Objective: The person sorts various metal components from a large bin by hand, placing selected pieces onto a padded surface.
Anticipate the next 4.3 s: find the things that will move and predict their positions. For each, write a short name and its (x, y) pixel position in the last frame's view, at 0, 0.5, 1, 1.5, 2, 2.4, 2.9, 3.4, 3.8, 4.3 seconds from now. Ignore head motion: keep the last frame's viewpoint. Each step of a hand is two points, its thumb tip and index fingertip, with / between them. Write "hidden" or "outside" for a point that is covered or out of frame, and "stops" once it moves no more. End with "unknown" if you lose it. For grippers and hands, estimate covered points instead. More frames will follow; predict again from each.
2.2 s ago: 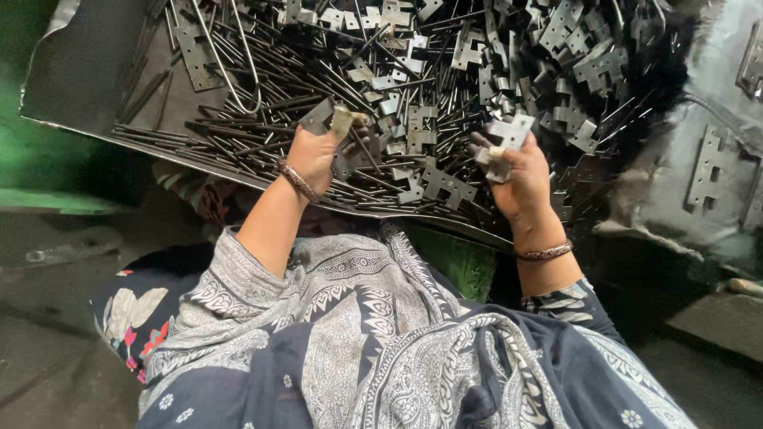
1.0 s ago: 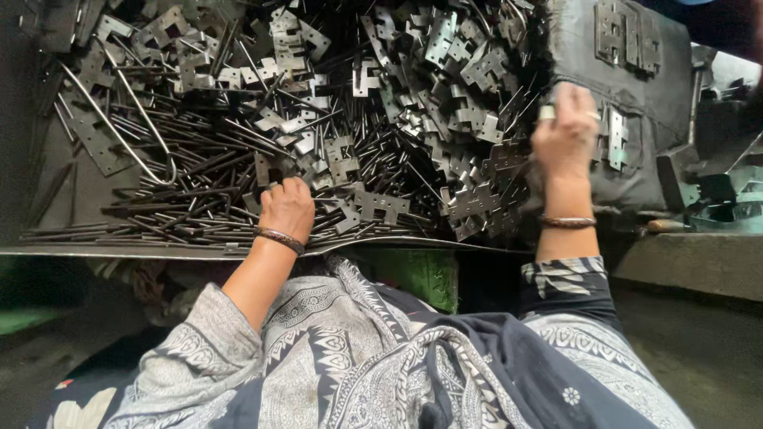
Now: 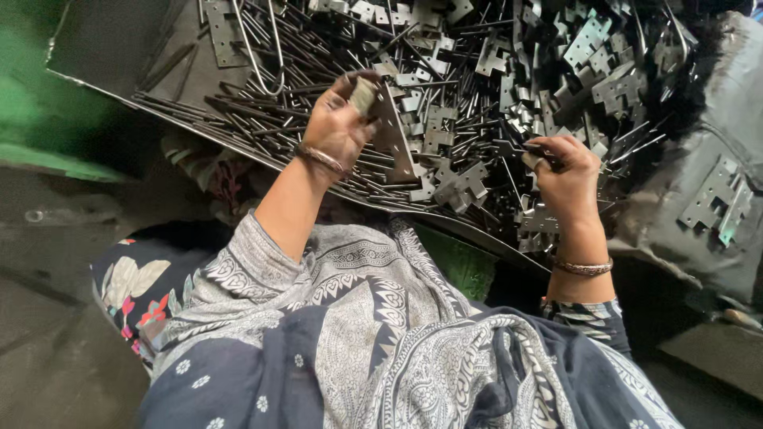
notched steel hinge leaf: (391, 133) (357, 122) (370, 114) (365, 113) (431, 162) hidden hidden hidden hidden hidden
notched steel hinge leaf: (536, 153) (487, 137) (494, 145) (491, 140) (459, 157) outside (759, 217) stops
notched steel hinge leaf: hidden hidden hidden hidden hidden hidden (419, 135) (309, 84) (384, 138) (393, 147)
notched steel hinge leaf: (460, 187) (460, 187) (460, 187) (460, 187) (460, 187) (460, 187) (460, 187) (460, 187) (460, 187) (445, 171)
left hand: (376, 94)/(383, 88) (365, 85)/(383, 78) (381, 167)/(382, 164) (386, 107)/(395, 108) (428, 148)/(425, 138) (362, 125)/(343, 97) (408, 134)/(427, 124) (288, 32)/(302, 11) (365, 151)/(372, 142) (380, 157)/(389, 151)
right hand: (538, 156)/(535, 140) (492, 146)/(502, 113) (490, 150)/(501, 119) (492, 151)/(505, 113) (459, 175)/(467, 136) outside (591, 147)/(607, 118) (472, 194)/(460, 170) (493, 165)/(496, 152) (464, 184)/(456, 152)

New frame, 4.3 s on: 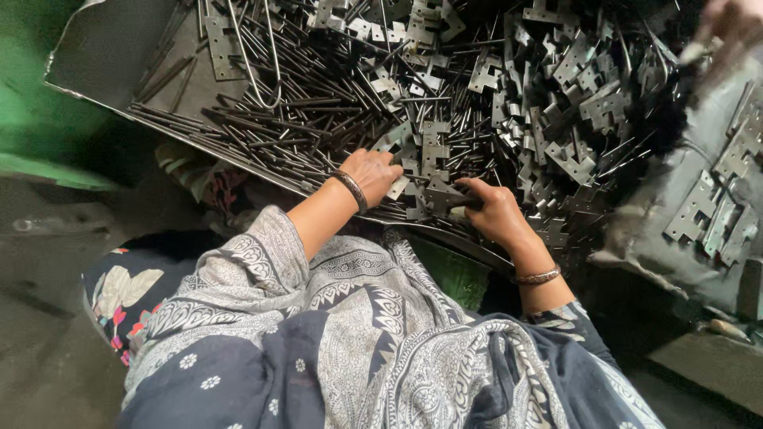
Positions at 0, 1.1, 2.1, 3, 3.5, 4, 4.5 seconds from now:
notched steel hinge leaf: (446, 197) (451, 155) (731, 214) (747, 216) (747, 216) hidden hidden
notched steel hinge leaf: hidden hidden (414, 157) (362, 178) (385, 164) (386, 178) (400, 189)
notched steel hinge leaf: hidden hidden (465, 216) (457, 197) (506, 175) (471, 153) (472, 155)
left hand: (383, 183)/(392, 177) (411, 176)/(416, 152) (413, 154)/(417, 142) (357, 193)/(347, 175) (362, 174)/(378, 163) (387, 161)/(407, 153) (410, 181)/(419, 166)
right hand: (465, 209)/(457, 179) (456, 184)/(458, 151) (726, 207)/(729, 205) (459, 208)/(450, 183) (500, 191)/(501, 174) (451, 181)/(463, 141) (478, 197)/(472, 194)

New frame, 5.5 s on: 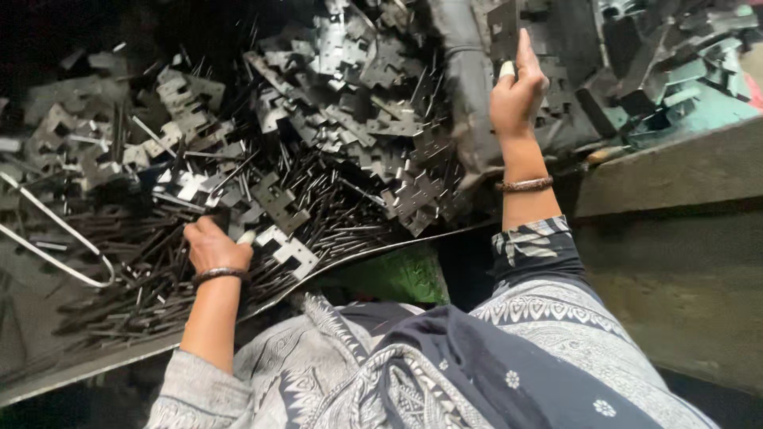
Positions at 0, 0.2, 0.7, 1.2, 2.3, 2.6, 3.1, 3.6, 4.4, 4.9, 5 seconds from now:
notched steel hinge leaf: (505, 42) (558, 43) (545, 64) (525, 95) stops
notched steel hinge leaf: hidden hidden hidden (209, 232) (152, 276) (221, 276) hidden hidden (176, 272) stops
notched steel hinge leaf: hidden hidden (217, 150) (217, 150) (266, 130) (265, 164) hidden hidden (313, 241) (312, 242) (307, 243)
left hand: (251, 237)/(213, 224) (244, 239)/(213, 225) (251, 239)/(224, 225) (229, 266)/(229, 257) (171, 282)/(163, 254) (220, 288)/(223, 284) (301, 217)/(313, 200) (277, 219)/(285, 207) (170, 285)/(172, 273) (170, 285)/(169, 271) (178, 287)/(175, 273)
right hand: (512, 71)/(522, 29) (553, 34)/outside (510, 60)/(516, 39) (338, 187)/(327, 168) (318, 143)/(320, 137) (320, 163)/(322, 156) (399, 240)/(398, 208) (389, 241)/(384, 221) (330, 232)/(334, 216) stops

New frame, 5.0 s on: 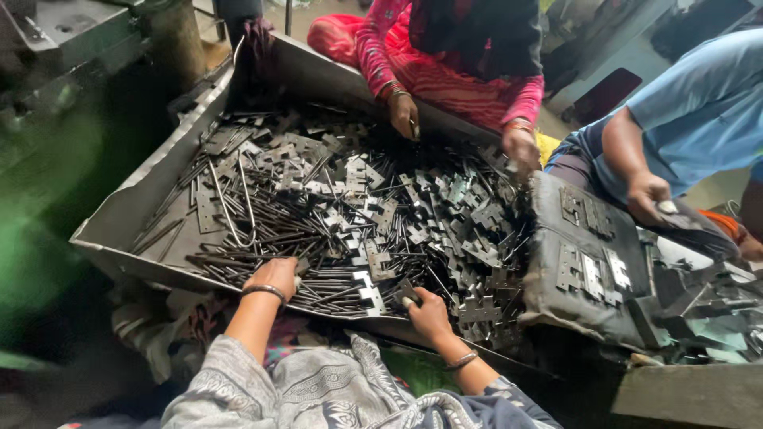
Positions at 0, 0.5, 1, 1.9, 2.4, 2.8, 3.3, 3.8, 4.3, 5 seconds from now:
notched steel hinge leaf: (299, 267) (300, 275) (266, 264) hidden hidden hidden hidden hidden hidden hidden
notched steel hinge leaf: (404, 294) (402, 285) (414, 266) (511, 245) (604, 260) (596, 251) hidden hidden hidden hidden
notched steel hinge leaf: (368, 293) (368, 293) (368, 293) (371, 301) (365, 271) (336, 283) (332, 237) (316, 232) (392, 266) hidden
notched steel hinge leaf: hidden hidden hidden hidden hidden (449, 245) (444, 257) (432, 257) (416, 254) (601, 253)
left hand: (292, 280)/(293, 270) (303, 288)/(294, 273) (283, 262)/(286, 252) (364, 326)/(388, 307) (358, 308)/(372, 302) (329, 271)/(331, 260) (339, 243)/(335, 223) (326, 230)/(332, 233) (399, 270)/(407, 267) (358, 282)/(367, 270)
right hand: (407, 300)/(413, 291) (408, 292)/(412, 280) (416, 268)/(409, 256) (519, 254)/(511, 243) (598, 242)/(608, 226) (441, 262)/(440, 239) (462, 246)/(461, 245) (443, 255)/(439, 240) (421, 287)/(413, 246) (591, 258)/(585, 231)

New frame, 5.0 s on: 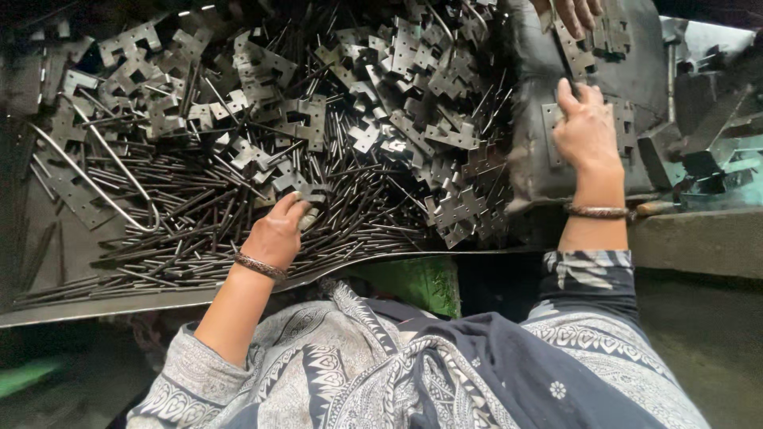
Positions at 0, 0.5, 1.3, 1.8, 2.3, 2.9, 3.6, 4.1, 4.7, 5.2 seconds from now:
notched steel hinge leaf: (298, 188) (265, 216) (287, 210) (284, 214) (261, 216) hidden hidden hidden hidden hidden
notched steel hinge leaf: hidden (382, 131) (337, 197) (360, 176) (248, 220) (402, 166) (609, 102) (611, 115) (614, 134) (614, 134)
notched steel hinge leaf: hidden hidden hidden hidden hidden hidden hidden (250, 197) (300, 208) (241, 196)
notched steel hinge leaf: hidden hidden hidden hidden hidden hidden hidden (435, 125) (345, 190) (317, 182)
left hand: (299, 219)/(306, 203) (254, 213)/(245, 190) (301, 211)/(292, 204) (278, 239)/(284, 224) (243, 197)/(272, 178) (310, 213)/(311, 200) (257, 204)/(264, 198) (259, 187)/(263, 181) (291, 214)/(291, 207) (250, 173)/(255, 163)
right hand: (572, 118)/(565, 83) (391, 134)/(395, 118) (409, 148)/(390, 171) (386, 169)/(380, 150) (317, 221)/(282, 185) (415, 181)/(408, 153) (614, 113)/(626, 83) (451, 143)/(448, 123) (381, 183)/(376, 169) (352, 186)/(342, 161)

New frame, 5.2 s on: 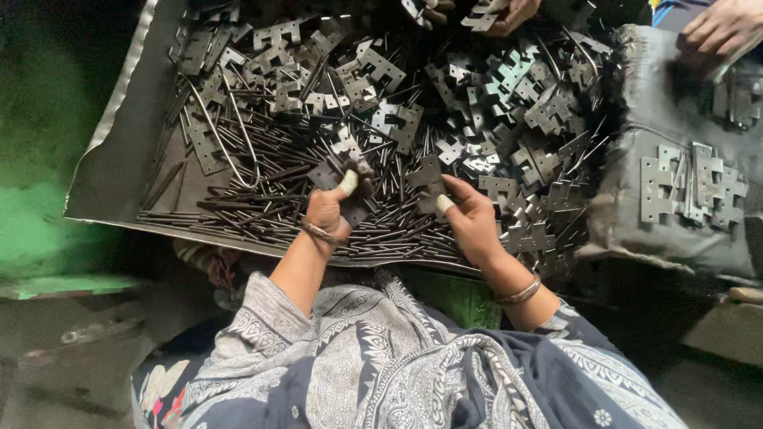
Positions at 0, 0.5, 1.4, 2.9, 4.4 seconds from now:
notched steel hinge leaf: (428, 184) (494, 173) (733, 170) stops
notched steel hinge leaf: hidden hidden (371, 164) (382, 202) hidden
notched steel hinge leaf: hidden hidden (517, 180) (417, 186) (700, 156)
left hand: (351, 172)/(356, 165) (388, 206)/(382, 177) (360, 170)/(371, 157) (387, 191)/(399, 179) (386, 208)/(400, 194)
right hand: (437, 201)/(432, 177) (482, 192)/(478, 164) (537, 185)/(529, 159) (430, 196)/(428, 156) (511, 160)/(495, 138)

